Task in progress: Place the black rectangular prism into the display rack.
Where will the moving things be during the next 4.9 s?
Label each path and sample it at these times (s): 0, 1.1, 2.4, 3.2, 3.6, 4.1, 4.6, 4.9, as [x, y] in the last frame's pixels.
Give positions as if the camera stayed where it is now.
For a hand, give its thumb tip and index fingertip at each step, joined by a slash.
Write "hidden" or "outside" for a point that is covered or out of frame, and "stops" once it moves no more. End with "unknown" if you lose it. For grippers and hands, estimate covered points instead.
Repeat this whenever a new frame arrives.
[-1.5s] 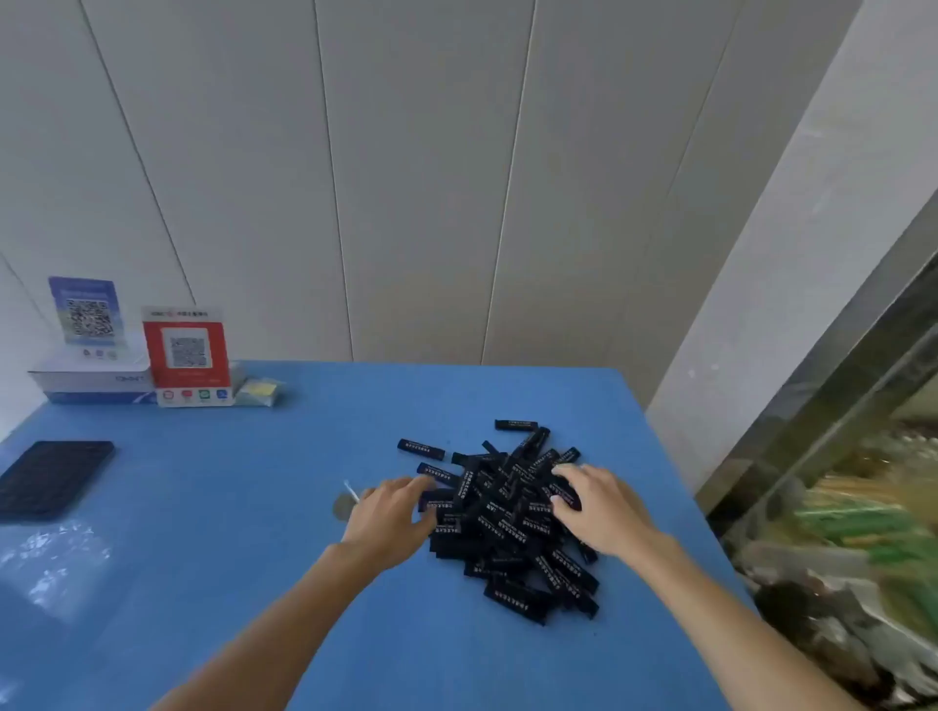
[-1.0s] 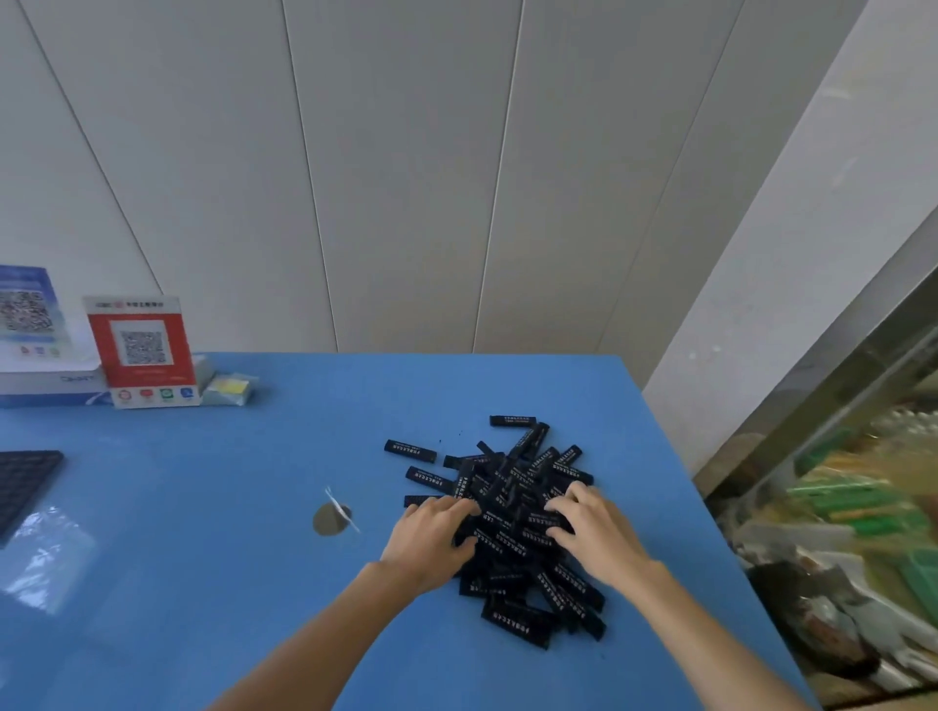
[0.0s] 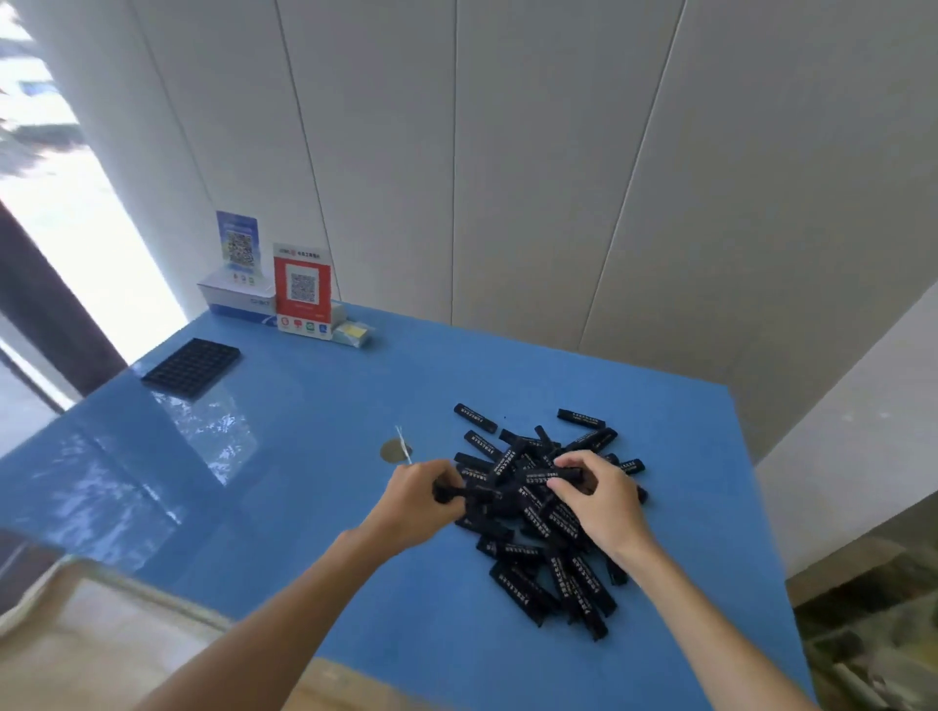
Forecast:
black rectangular prism: [457, 491] [42, 472] [166, 317] [189, 321] stops
black rectangular prism: [553, 475] [126, 440] [210, 318] [221, 332] stops
left hand: [457, 502]/[458, 497] [37, 479]/[44, 427] [158, 317]/[161, 304] [181, 325]/[186, 312] [171, 305]/[192, 285] [197, 362]/[230, 342] [313, 519]/[360, 486] [410, 498]/[432, 470]
right hand: [551, 481]/[553, 468] [125, 440]/[125, 409] [207, 317]/[207, 306] [209, 325]/[215, 317] [197, 316]/[221, 293] [242, 376]/[277, 348] [421, 600]/[463, 563] [505, 568]/[535, 537]

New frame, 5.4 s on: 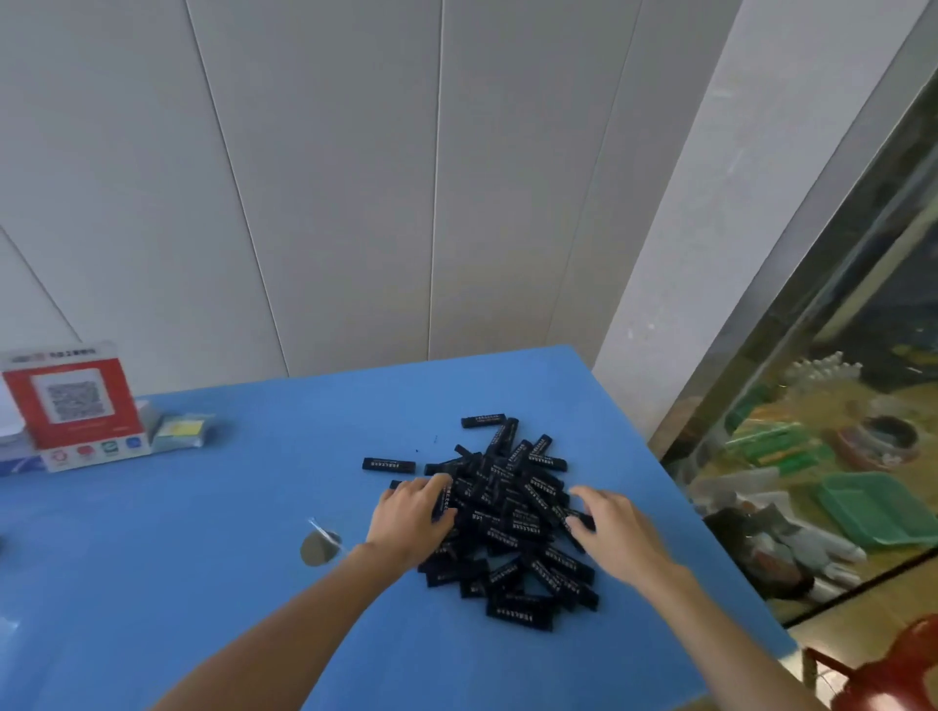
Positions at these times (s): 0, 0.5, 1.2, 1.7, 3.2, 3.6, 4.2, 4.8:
black rectangular prism: [441, 500] [445, 496] [391, 527] outside outside outside outside outside
black rectangular prism: [573, 525] [575, 518] [501, 473] [181, 619] outside outside outside outside
left hand: [454, 503]/[449, 472] [445, 508]/[448, 474] [409, 545]/[402, 487] outside/[37, 672] outside outside outside outside
right hand: [568, 512]/[568, 484] [579, 535]/[567, 501] [500, 471]/[492, 450] [177, 610]/[174, 587] outside outside outside outside

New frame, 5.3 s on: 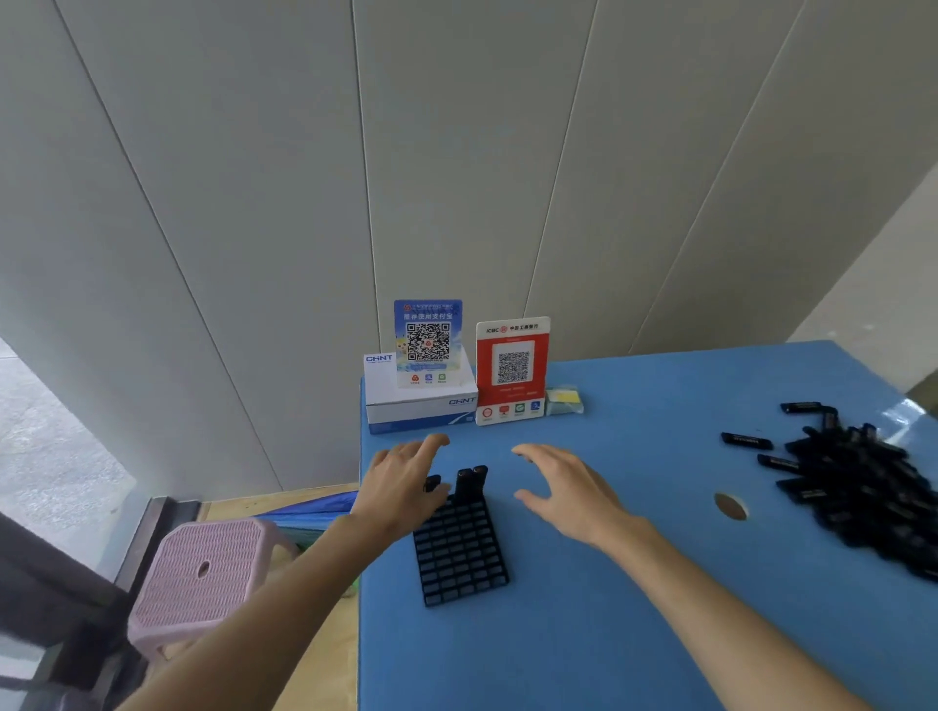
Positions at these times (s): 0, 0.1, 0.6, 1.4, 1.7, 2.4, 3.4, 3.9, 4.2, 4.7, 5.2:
black rectangular prism: hidden hidden hidden hidden outside [937, 544] [908, 567] [714, 663] [579, 637] [450, 562] [403, 514]
black rectangular prism: hidden hidden hidden outside outside outside outside [805, 607] [689, 557] [535, 489] [451, 465]
left hand: [449, 478]/[445, 436] [479, 481]/[474, 437] [808, 610]/[770, 552] [937, 556]/[912, 522] outside/[922, 519] outside/[933, 524] [922, 595]/[918, 528] [737, 695]/[728, 611] [603, 662]/[582, 584] [465, 573]/[462, 519] [411, 522]/[410, 479]
right hand: [516, 487]/[513, 443] [556, 487]/[554, 444] outside outside outside outside outside [819, 606]/[826, 582] [702, 552]/[700, 532] [539, 490]/[535, 481] [449, 460]/[442, 450]

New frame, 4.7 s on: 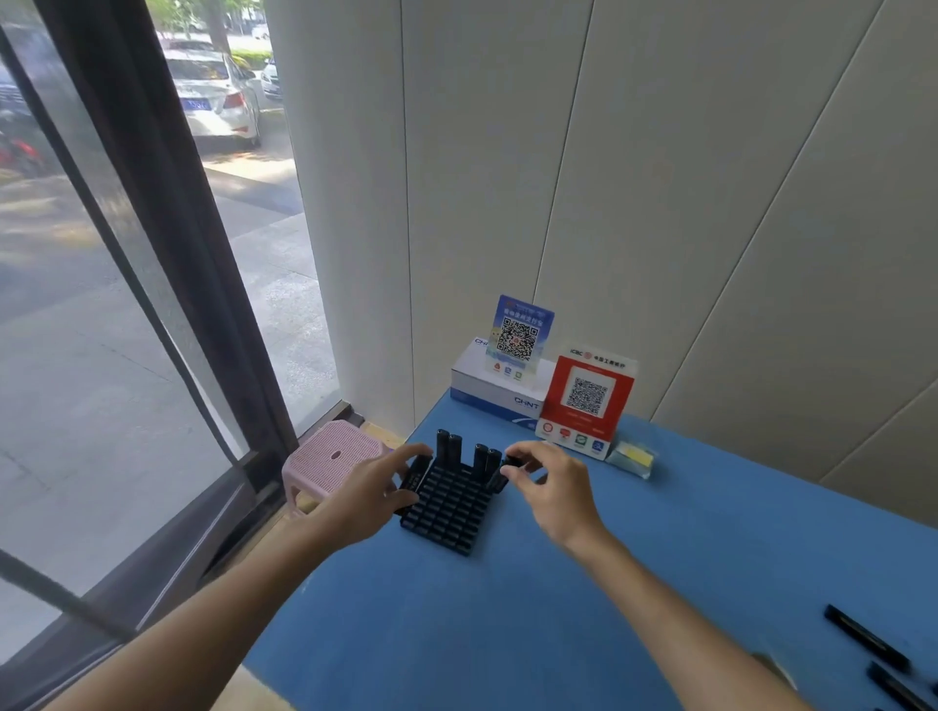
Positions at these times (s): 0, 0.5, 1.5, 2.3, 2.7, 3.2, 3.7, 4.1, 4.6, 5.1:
black rectangular prism: [412, 479] [418, 444] [449, 447] [461, 451] stops
black rectangular prism: [506, 472] [469, 430] [470, 452] stops
left hand: [416, 493]/[435, 455] [418, 451]/[432, 420] [437, 449]/[448, 431] [433, 448]/[447, 434] [466, 471]/[480, 436] outside outside outside outside outside
right hand: [504, 471]/[504, 460] [464, 421]/[465, 412] [463, 449]/[463, 444] [484, 460]/[495, 439] [544, 507]/[572, 474] outside outside outside outside outside

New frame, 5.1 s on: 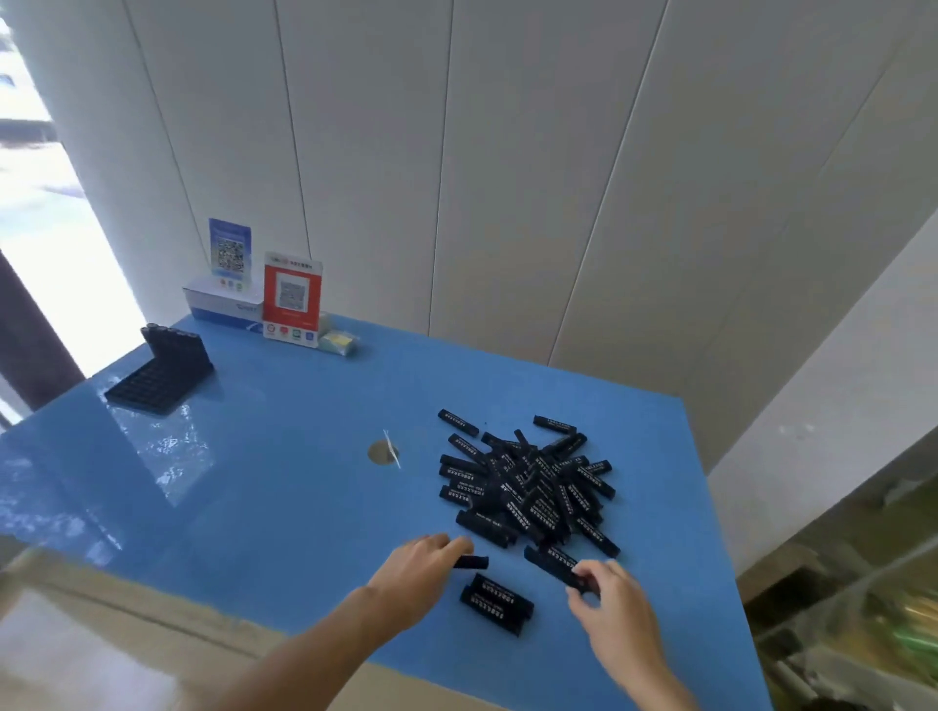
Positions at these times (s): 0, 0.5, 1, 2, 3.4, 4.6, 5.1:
black rectangular prism: [466, 561] [276, 506] [160, 418] [131, 335] [176, 341] hidden hidden
black rectangular prism: [558, 569] [342, 490] [259, 393] [177, 341] [199, 343] hidden hidden
left hand: [434, 557]/[467, 534] [235, 516]/[264, 491] [151, 431]/[166, 385] [121, 337]/[133, 315] [155, 340]/[158, 329] [349, 474]/[367, 459] [461, 579]/[470, 564]
right hand: [566, 587]/[567, 578] [348, 507]/[349, 502] [259, 398]/[257, 391] [174, 338]/[178, 331] [192, 369]/[188, 345] [467, 518]/[489, 496] [534, 589]/[542, 575]

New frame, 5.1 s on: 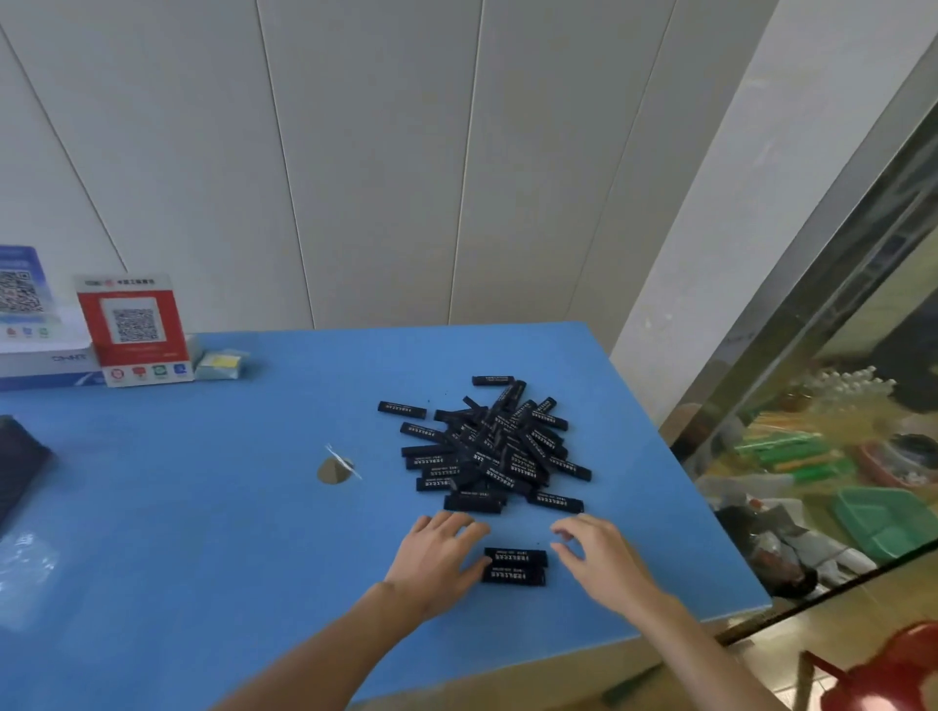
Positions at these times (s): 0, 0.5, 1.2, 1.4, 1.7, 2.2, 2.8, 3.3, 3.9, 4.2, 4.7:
black rectangular prism: [514, 557] [514, 551] [446, 530] [411, 521] [310, 504] [48, 499] outside outside outside outside hidden
black rectangular prism: [513, 575] [514, 579] [492, 555] [468, 539] [393, 494] [153, 473] outside outside [0, 431] outside hidden
left hand: [484, 562]/[483, 544] [504, 547]/[512, 527] [440, 533]/[443, 520] [406, 527]/[415, 495] [299, 514]/[321, 469] [33, 507]/[37, 466] outside outside outside outside outside/[4, 407]
right hand: [551, 540]/[549, 523] [534, 560]/[538, 528] [502, 553]/[508, 534] [481, 546]/[490, 538] [399, 489]/[392, 476] [139, 462]/[131, 451] outside outside outside outside [168, 414]/[181, 388]

